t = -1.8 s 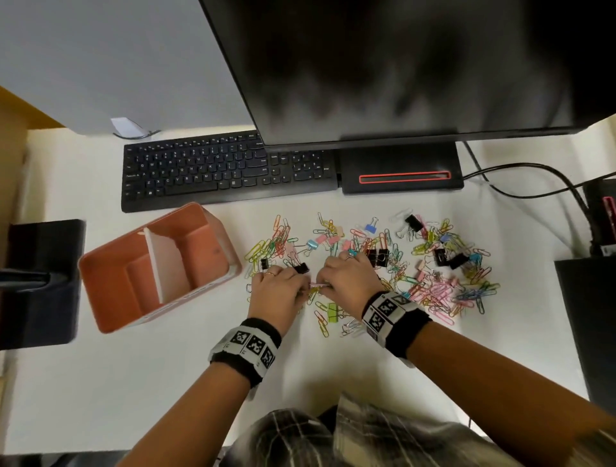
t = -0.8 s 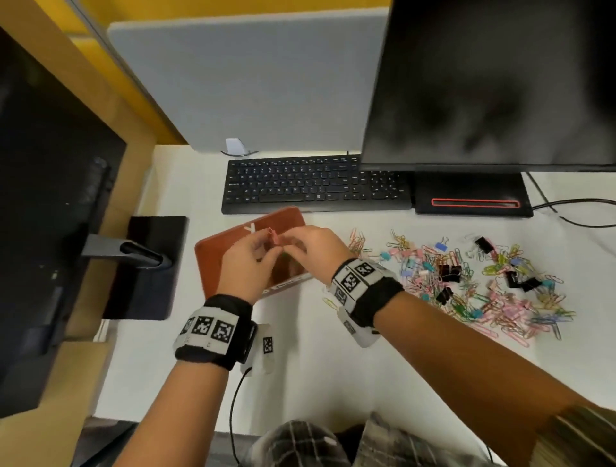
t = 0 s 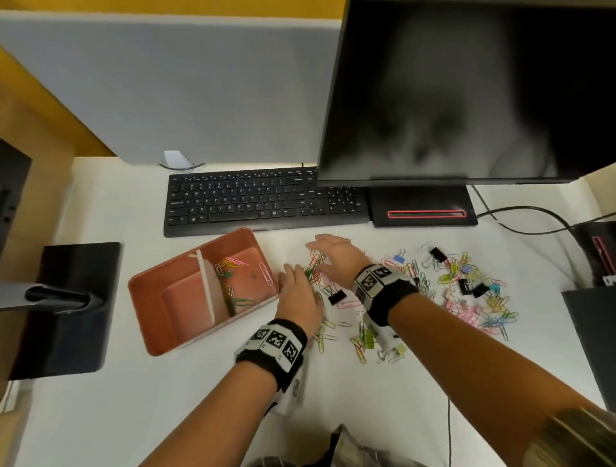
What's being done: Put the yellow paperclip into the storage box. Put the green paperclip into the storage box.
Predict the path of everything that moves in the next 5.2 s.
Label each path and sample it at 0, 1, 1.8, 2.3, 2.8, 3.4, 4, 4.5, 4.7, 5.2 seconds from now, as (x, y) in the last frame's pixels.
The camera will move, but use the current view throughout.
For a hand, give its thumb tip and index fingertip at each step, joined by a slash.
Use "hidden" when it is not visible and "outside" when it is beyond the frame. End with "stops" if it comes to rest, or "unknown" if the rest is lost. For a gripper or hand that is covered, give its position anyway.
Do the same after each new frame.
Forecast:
yellow and pink paperclips: hidden hidden (297, 277) (236, 261) (243, 261) hidden hidden hidden hidden hidden
left hand: (316, 298)/(301, 268) (322, 304)/(328, 299) (300, 282)/(302, 285) (227, 271)/(229, 259) (240, 353)/(253, 340) (241, 352)/(241, 342) (265, 345)/(265, 345) (274, 332)/(282, 324) (271, 341)/(274, 334) (267, 342)/(267, 342)
right hand: (319, 264)/(308, 243) (352, 296)/(347, 287) (345, 276)/(341, 276) (244, 257)/(241, 247) (327, 270)/(304, 255) (317, 305)/(317, 306) (337, 312)/(333, 311) (341, 331)/(341, 332) (343, 326)/(335, 327) (339, 316)/(329, 316)

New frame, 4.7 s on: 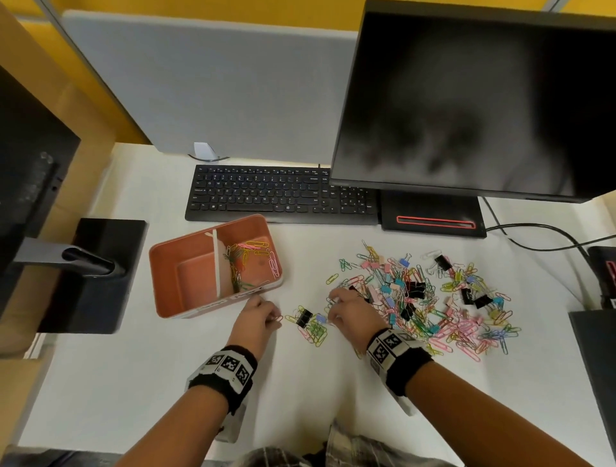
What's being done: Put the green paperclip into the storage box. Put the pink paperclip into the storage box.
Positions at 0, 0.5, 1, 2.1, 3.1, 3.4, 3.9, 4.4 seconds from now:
black binder clip: (304, 318) (304, 318) (304, 318) (304, 318) (315, 274) (316, 263) stops
small blue binder clip: (321, 319) (321, 319) (321, 319) (321, 319) (346, 269) (340, 289) stops
yellow paperclips: hidden hidden hidden hidden (318, 326) (318, 326) (318, 318) (315, 311)
left hand: (272, 327)/(275, 320) (268, 327)/(268, 327) (294, 318)/(294, 311) (271, 285)/(275, 275) (309, 276)/(316, 260) (313, 343)/(316, 305) (310, 321)/(317, 318) (310, 312)/(317, 309)
right hand: (342, 321)/(335, 322) (339, 311)/(330, 311) (341, 274)/(329, 268) (295, 268)/(291, 256) (341, 274)/(335, 266) (339, 318)/(330, 301) (342, 317)/(335, 319) (354, 291)/(350, 295)

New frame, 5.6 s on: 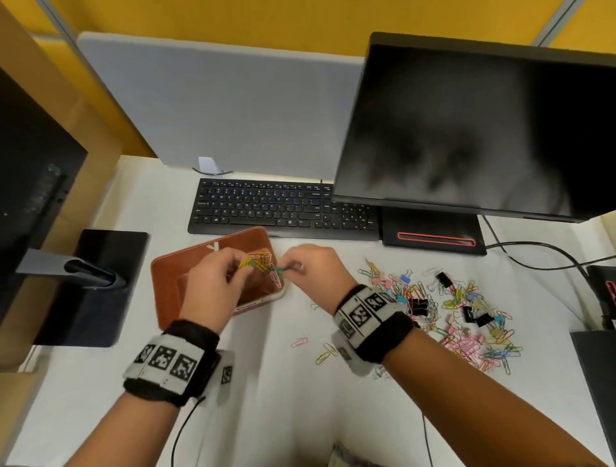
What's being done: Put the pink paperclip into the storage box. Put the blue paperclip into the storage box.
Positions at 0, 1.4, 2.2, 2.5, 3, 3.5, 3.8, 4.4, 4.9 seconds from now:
left hand: (249, 269)/(251, 268) (326, 364)/(325, 368) (336, 338)/(338, 325) (334, 334)/(336, 334) (328, 331)/(332, 308) (314, 330)/(318, 329) (313, 324)/(317, 325) (304, 310)/(306, 314) (217, 254)/(223, 242)
right hand: (285, 270)/(279, 268) (355, 360)/(351, 339) (371, 356)/(366, 358) (379, 354)/(375, 359) (377, 351)/(373, 346) (375, 316)/(371, 315) (372, 323)/(372, 322) (377, 313)/(378, 322) (239, 275)/(240, 251)

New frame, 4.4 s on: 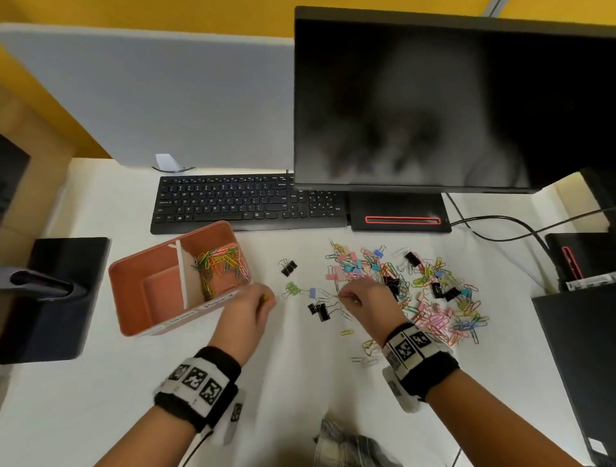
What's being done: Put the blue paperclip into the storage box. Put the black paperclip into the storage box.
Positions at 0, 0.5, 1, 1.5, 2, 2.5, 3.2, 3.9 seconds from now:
black keyboard: (249, 202) (249, 202) (249, 202) (242, 192) (250, 197) stops
left hand: (272, 301)/(273, 304) (174, 252)/(181, 240) (312, 258)/(301, 251) (305, 239)/(288, 222) (282, 251)/(292, 247) (304, 254)/(311, 253) (324, 289)/(329, 289) (325, 253)/(328, 247)
right hand: (346, 297)/(347, 306) (200, 271)/(201, 248) (326, 257)/(326, 242) (326, 234)/(315, 209) (332, 251)/(324, 234) (331, 255)/(323, 254) (374, 250)/(373, 249) (375, 241)/(372, 233)

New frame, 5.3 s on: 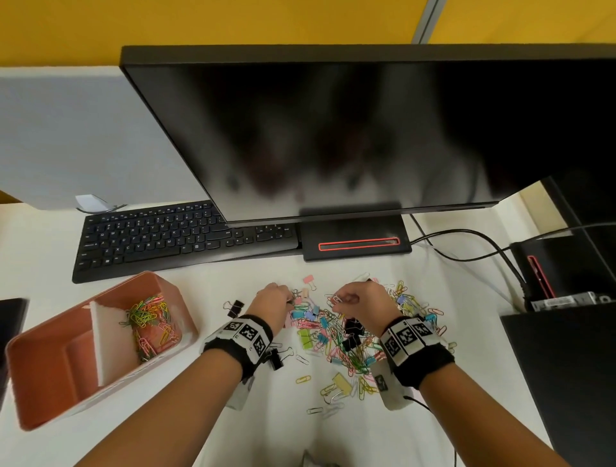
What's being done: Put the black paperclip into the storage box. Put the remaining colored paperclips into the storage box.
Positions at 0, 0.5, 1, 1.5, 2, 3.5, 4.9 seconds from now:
green paperclips: hidden hidden hidden hidden (296, 306) (314, 296) (328, 290)
left hand: (292, 300)/(290, 298) (215, 311)/(215, 300) (104, 309)/(120, 304) (276, 301)/(281, 285) (275, 297)/(277, 292) (280, 296)/(287, 290) (308, 329)/(314, 324)
right hand: (336, 302)/(338, 303) (277, 320)/(276, 321) (136, 319)/(134, 301) (304, 300)/(302, 291) (309, 305)/(303, 305) (321, 304)/(319, 300) (335, 298)/(333, 294)

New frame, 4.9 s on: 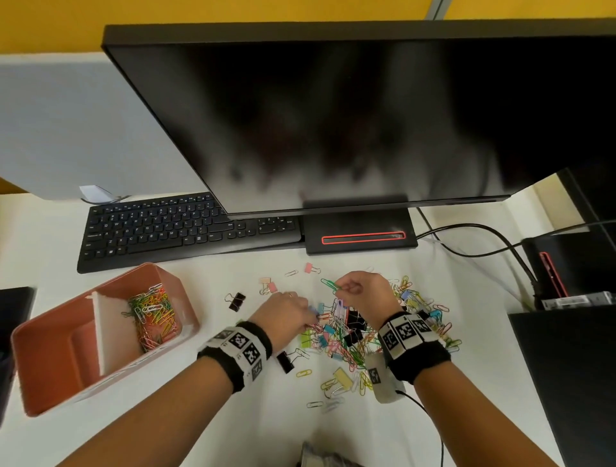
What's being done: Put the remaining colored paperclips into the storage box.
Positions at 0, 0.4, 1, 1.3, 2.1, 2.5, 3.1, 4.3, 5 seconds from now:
green paperclips: (330, 284) (330, 287) (333, 295) (255, 295) hidden hidden hidden hidden hidden
pink paperclip: hidden hidden (308, 324) (205, 306) hidden hidden hidden hidden hidden
left hand: (309, 322)/(316, 318) (306, 315)/(306, 317) (289, 324)/(301, 318) (201, 317)/(199, 318) (253, 293)/(260, 277) (290, 272)/(296, 264) (300, 306)/(301, 305) (301, 337)/(301, 337) (302, 359)/(304, 356)
right hand: (338, 292)/(335, 288) (339, 294)/(335, 290) (344, 302)/(340, 298) (266, 302)/(261, 295) (332, 300)/(319, 292) (330, 305)/(324, 304) (323, 308)/(317, 304) (339, 360)/(359, 360) (346, 346)/(346, 345)

